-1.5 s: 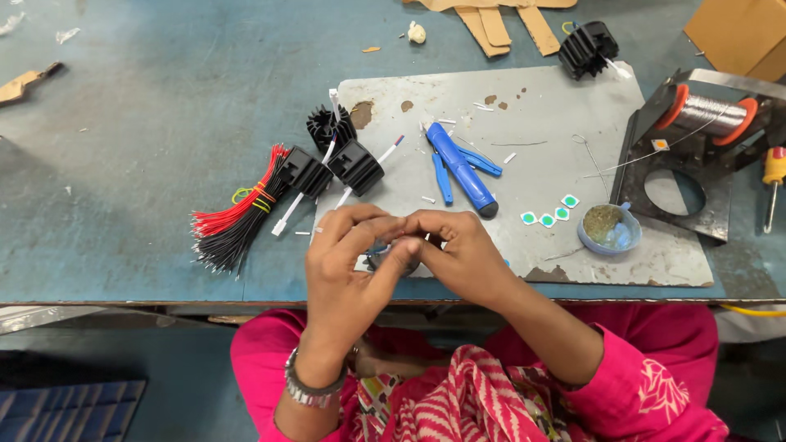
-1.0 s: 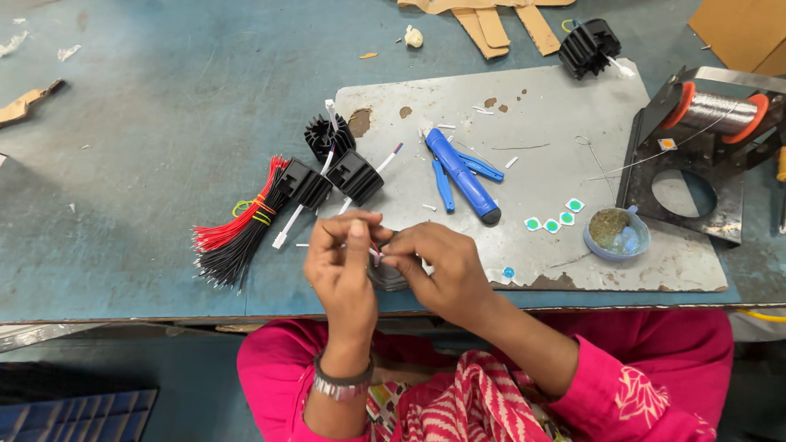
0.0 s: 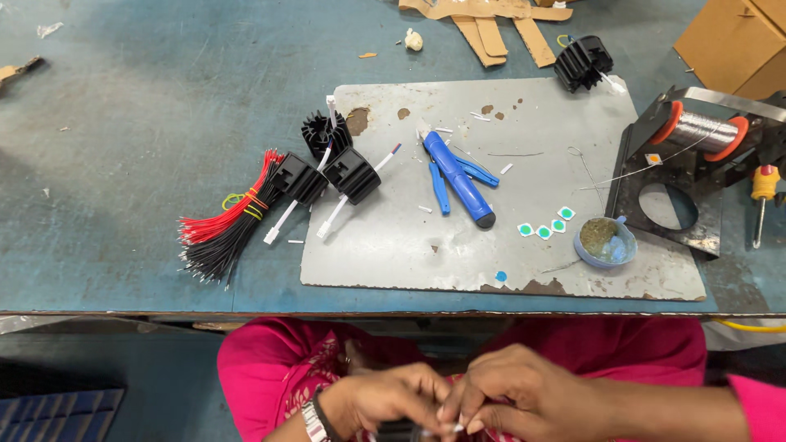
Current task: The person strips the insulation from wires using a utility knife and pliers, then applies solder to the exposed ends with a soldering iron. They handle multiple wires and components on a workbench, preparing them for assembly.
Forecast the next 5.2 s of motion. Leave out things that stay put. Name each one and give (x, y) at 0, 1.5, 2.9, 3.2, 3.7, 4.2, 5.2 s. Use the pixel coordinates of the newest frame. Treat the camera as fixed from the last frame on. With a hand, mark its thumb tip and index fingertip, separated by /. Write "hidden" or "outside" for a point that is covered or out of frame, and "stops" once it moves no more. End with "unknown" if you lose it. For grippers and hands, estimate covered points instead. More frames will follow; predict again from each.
black finned housing with white cable: (399, 431) (375, 294) (422, 261) (419, 266) (416, 271) stops
left hand: (441, 423)/(448, 428) (353, 294)/(355, 284) (435, 287)/(445, 274) (436, 292)/(438, 280) (435, 297)/(438, 284) (438, 301)/(435, 288) (443, 299)/(440, 286)
right hand: (472, 427)/(477, 418) (509, 368)/(505, 355) (463, 282)/(455, 273) (466, 257)/(452, 262) (467, 258)/(457, 263) (469, 266)/(458, 267) (473, 268)/(464, 269)

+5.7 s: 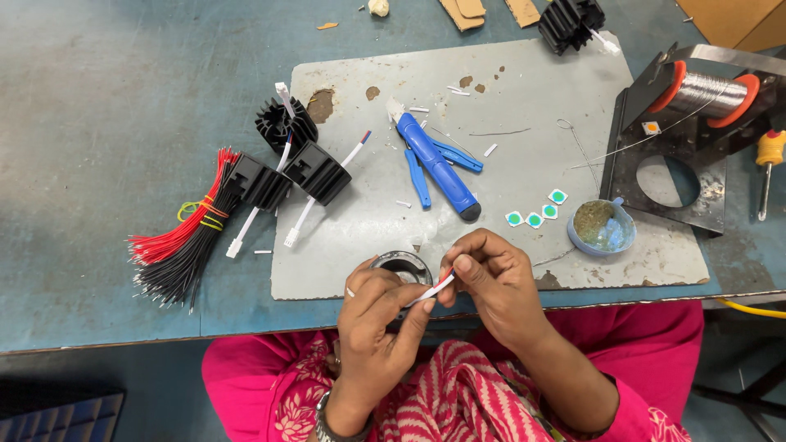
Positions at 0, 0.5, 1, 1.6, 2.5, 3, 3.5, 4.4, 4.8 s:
black finned housing with white cable: (402, 273) (401, 272) (405, 269) (409, 280) (400, 271) (399, 270) (400, 267) (411, 288) (428, 313)
left hand: (431, 301)/(426, 288) (428, 297)/(427, 292) (432, 301)/(426, 285) (447, 299)/(439, 291) (416, 287)/(403, 291) (411, 290)/(401, 300) (431, 302)/(426, 295) (425, 303)/(420, 291) (423, 290)/(424, 282)
right hand: (463, 261)/(453, 259) (469, 276)/(452, 272) (460, 275)/(454, 270) (455, 286)/(455, 277) (441, 274)/(440, 272) (438, 262)/(434, 263) (439, 255)/(435, 258) (426, 252)/(424, 251) (417, 255)/(402, 238)

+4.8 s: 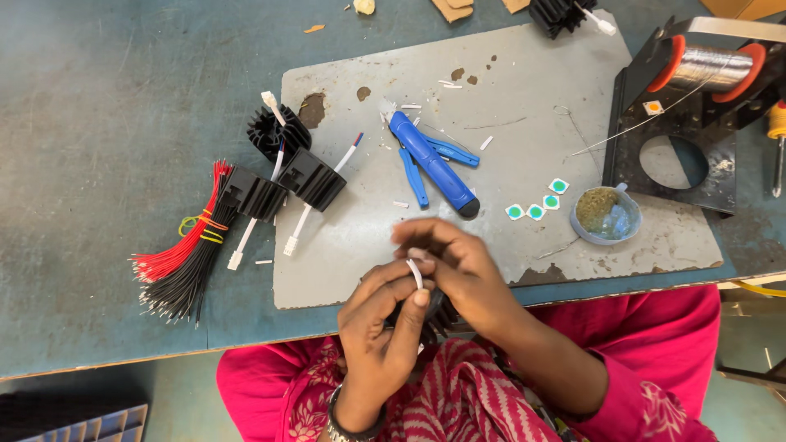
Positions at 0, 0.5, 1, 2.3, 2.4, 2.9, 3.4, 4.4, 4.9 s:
black finned housing with white cable: (432, 313) (389, 285) (394, 266) (394, 263) (392, 261) (404, 269) (399, 271) (403, 269) (408, 270)
blue-handled cutting pliers: (429, 158) (429, 158) (427, 154) (453, 48) (464, 43) (448, 257) (434, 255) (452, 255) (460, 256)
left hand: (425, 291)/(425, 282) (366, 275)/(371, 270) (424, 270)/(420, 270) (425, 269)/(422, 263) (415, 264)/(415, 261) (402, 252)/(413, 245) (382, 249)/(396, 238) (393, 250)/(402, 245) (405, 252)/(408, 243)
right hand: (418, 255)/(402, 239) (450, 196)/(449, 130) (458, 154)/(449, 133) (452, 57)/(470, 27) (470, 42)/(460, 17) (456, 269)/(430, 209) (435, 276)/(408, 222) (456, 291)/(422, 232) (455, 285)/(428, 230)

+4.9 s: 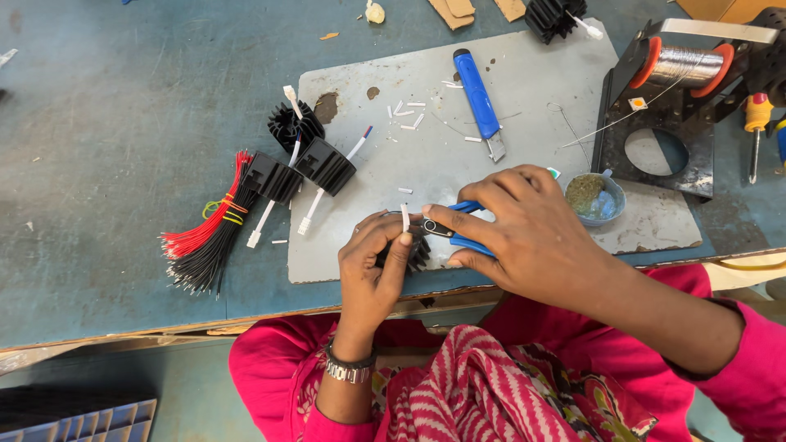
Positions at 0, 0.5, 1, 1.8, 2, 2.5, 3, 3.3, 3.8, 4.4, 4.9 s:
black finned housing with white cable: (411, 249) (412, 244) (404, 235) (410, 234) (409, 233) (404, 231) (408, 225) (407, 225) (411, 226) (404, 223) (406, 238)
blue-handled cutting pliers: (457, 228) (470, 227) (476, 230) (490, 237) (491, 234) (491, 214) (454, 255) (450, 254) (461, 217) (436, 183) (434, 74)
left hand: (408, 232)/(411, 226) (423, 233)/(424, 224) (430, 235)/(430, 228) (445, 234)/(440, 228) (441, 233)/(436, 227) (439, 231)/(434, 225) (426, 246)/(433, 232) (428, 245)/(435, 229) (447, 235)/(447, 229) (437, 221)/(435, 214) (440, 238)/(435, 233)
right hand: (453, 262)/(429, 210) (468, 259)/(445, 219) (471, 261)/(448, 217) (493, 261)/(471, 216) (490, 261)/(476, 214) (481, 241)/(469, 191) (455, 248)/(431, 239) (456, 243)/(428, 237) (464, 223)/(438, 207) (435, 198)/(423, 172) (424, 98)/(428, 66)

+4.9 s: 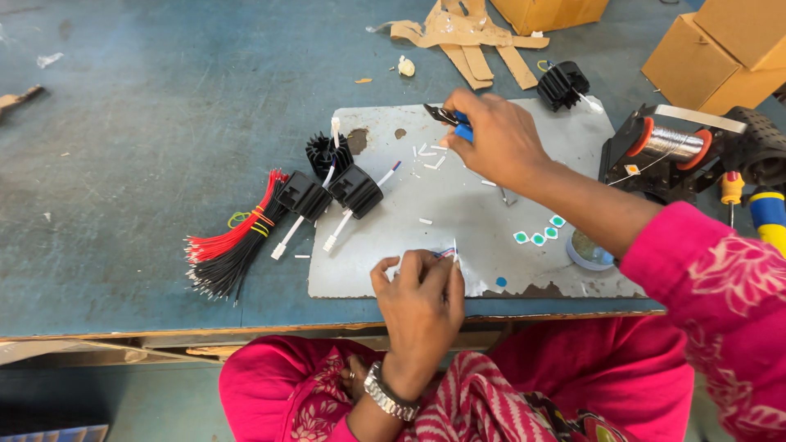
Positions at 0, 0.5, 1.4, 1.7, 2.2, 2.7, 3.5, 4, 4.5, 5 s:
black finned housing with white cable: (424, 265) (417, 272) (419, 275) (415, 278) (413, 271) (417, 275) (421, 283) (421, 272) (417, 279) (423, 279)
blue-handled cutting pliers: (459, 124) (480, 187) (438, 205) (436, 222) (494, 211) (527, 294) (501, 268) (486, 267) (474, 261) (478, 271)
left hand: (455, 268)/(451, 263) (446, 265)/(446, 263) (433, 258)/(427, 254) (437, 262)/(432, 256) (434, 257)/(430, 254) (425, 263)/(421, 255) (442, 268)/(442, 260) stops
right hand: (447, 143)/(455, 117) (463, 203)/(461, 185) (427, 231)/(410, 196) (418, 232)/(405, 208) (491, 183)/(473, 189) (552, 267)/(506, 256) (477, 292)/(473, 237) (467, 301)/(457, 241) (464, 296)/(449, 243) (460, 297)/(462, 252)

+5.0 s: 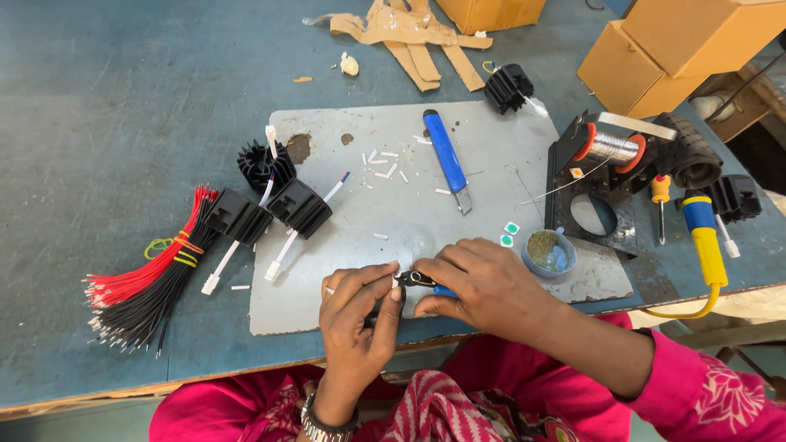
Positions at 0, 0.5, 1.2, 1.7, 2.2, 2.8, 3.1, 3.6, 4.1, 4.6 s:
black finned housing with white cable: (381, 301) (377, 292) (359, 302) (368, 299) (366, 315) (378, 307) (377, 314) (309, 276) (337, 283) (249, 261)
blue-handled cutting pliers: (437, 286) (453, 263) (437, 330) (462, 335) (470, 316) (411, 263) (408, 259) (405, 239) (399, 217) (410, 221)
left hand: (397, 290)/(396, 282) (395, 290)/(386, 281) (362, 300)/(367, 291) (355, 285)/(353, 283) (347, 279)/(354, 272) (363, 264)/(378, 268) (358, 269)/(371, 281) (306, 247)/(303, 234) (366, 292)/(366, 281) (267, 259)/(265, 260)
right hand: (421, 314)/(420, 267) (463, 223)/(423, 203) (452, 299)/(406, 300) (473, 314)/(430, 305) (451, 340)/(434, 288) (404, 294)/(388, 249) (405, 293)/(381, 251) (396, 258)/(382, 218) (394, 232)/(378, 206) (516, 226)/(512, 213)

